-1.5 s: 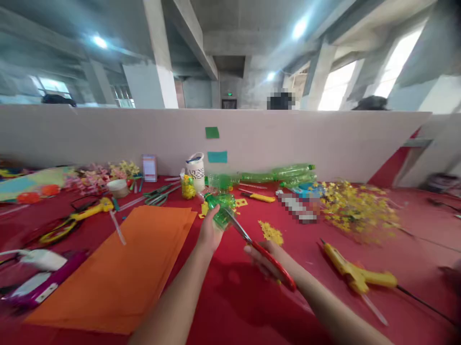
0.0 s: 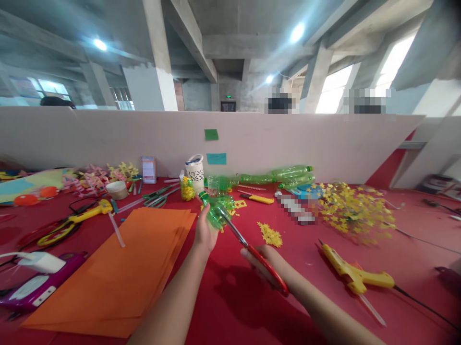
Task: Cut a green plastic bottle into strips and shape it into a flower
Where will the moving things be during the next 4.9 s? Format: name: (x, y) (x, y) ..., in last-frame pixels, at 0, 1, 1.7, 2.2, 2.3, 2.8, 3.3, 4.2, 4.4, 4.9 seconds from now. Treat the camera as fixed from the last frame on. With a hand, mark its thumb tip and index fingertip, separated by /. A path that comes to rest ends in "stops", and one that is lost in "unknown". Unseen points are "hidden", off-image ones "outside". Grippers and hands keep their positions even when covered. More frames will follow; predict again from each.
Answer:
green plastic bottle top: (217, 212) (224, 215) (226, 215) (227, 216) (227, 215) (229, 217) (229, 218) (216, 210) stops
left hand: (211, 205)/(217, 202) (223, 209)/(226, 208) (225, 211)/(224, 205) (227, 212)/(227, 206) (227, 212)/(226, 205) (230, 215)/(228, 207) (228, 213)/(229, 207) (212, 205)/(214, 204) (212, 205)/(215, 205) (215, 206)/(219, 206)
right hand: (242, 249)/(254, 270) (244, 243)/(252, 266) (245, 241)/(251, 264) (245, 242)/(254, 266) (245, 240)/(254, 265) (247, 239)/(256, 264) (246, 239)/(253, 264) (245, 250)/(259, 266) stops

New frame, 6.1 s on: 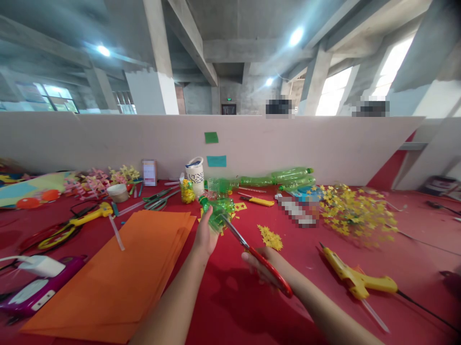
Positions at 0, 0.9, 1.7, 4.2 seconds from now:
green plastic bottle top: (215, 214) (216, 214) (218, 214) (227, 219)
left hand: (213, 207)/(217, 206) (213, 207)/(216, 204) (214, 207)/(219, 206) (227, 216)/(225, 207)

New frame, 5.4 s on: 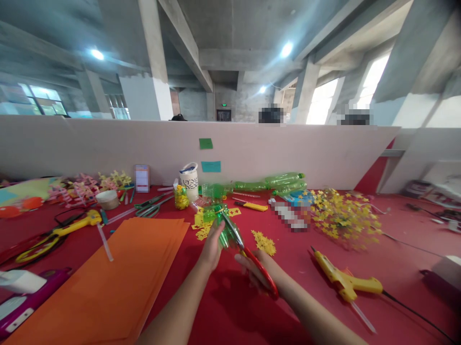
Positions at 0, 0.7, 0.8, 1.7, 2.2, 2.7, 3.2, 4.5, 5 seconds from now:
green plastic bottle top: (223, 226) (205, 220) (203, 220) (208, 221) (211, 222) (210, 221) (209, 222) (216, 223) (214, 221)
red-handled scissors: (245, 250) (242, 255) (242, 259) (243, 257) stops
left hand: (222, 222)/(222, 216) (199, 214)/(204, 213) (197, 214)/(202, 213) (205, 215)/(210, 215) (207, 215)/(213, 215) (207, 215)/(212, 214) (206, 215)/(211, 214) (216, 219)/(217, 214) (211, 217)/(215, 213)
right hand: (235, 255)/(246, 274) (235, 266)/(251, 280) (235, 271)/(255, 281) unknown

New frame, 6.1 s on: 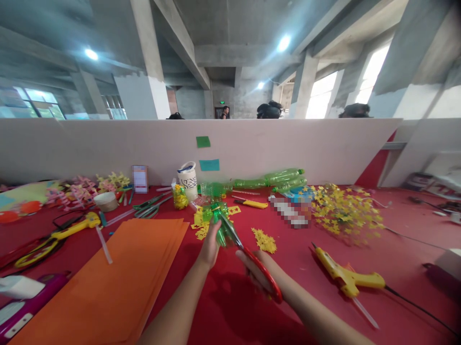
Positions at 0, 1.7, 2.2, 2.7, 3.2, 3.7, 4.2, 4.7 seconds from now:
green plastic bottle top: (221, 225) hidden (204, 220) (209, 221) stops
right hand: (237, 250)/(247, 275) (235, 252)/(244, 275) (237, 266)/(260, 272) (238, 255)/(250, 274) (237, 255)/(249, 275) (236, 255)/(250, 278) (237, 258)/(256, 285) (235, 259)/(252, 281)

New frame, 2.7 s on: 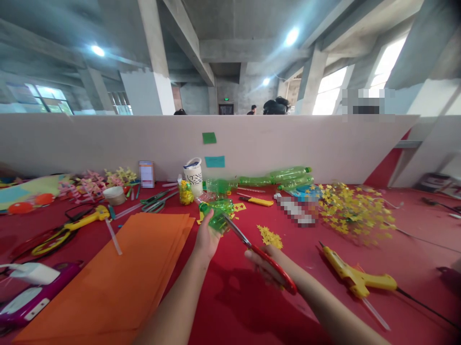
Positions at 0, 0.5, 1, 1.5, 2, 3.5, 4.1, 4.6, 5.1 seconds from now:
right hand: (245, 251)/(257, 270) (244, 250)/(257, 271) (244, 251)/(257, 274) (245, 254)/(263, 281) (242, 255)/(259, 277) stops

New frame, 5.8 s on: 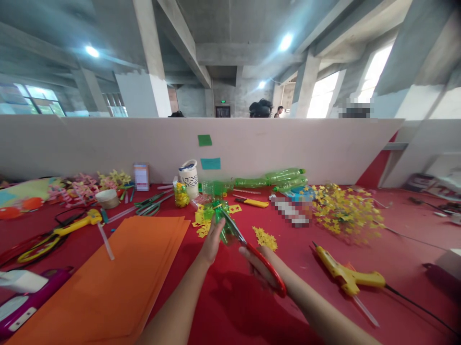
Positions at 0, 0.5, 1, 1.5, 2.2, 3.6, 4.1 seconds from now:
green plastic bottle top: (223, 221) (224, 223) (225, 224) (206, 217) (205, 218) (208, 218) (209, 219)
right hand: (241, 246)/(253, 273) (241, 245)/(252, 272) (238, 252)/(249, 270) (240, 256)/(247, 270) stops

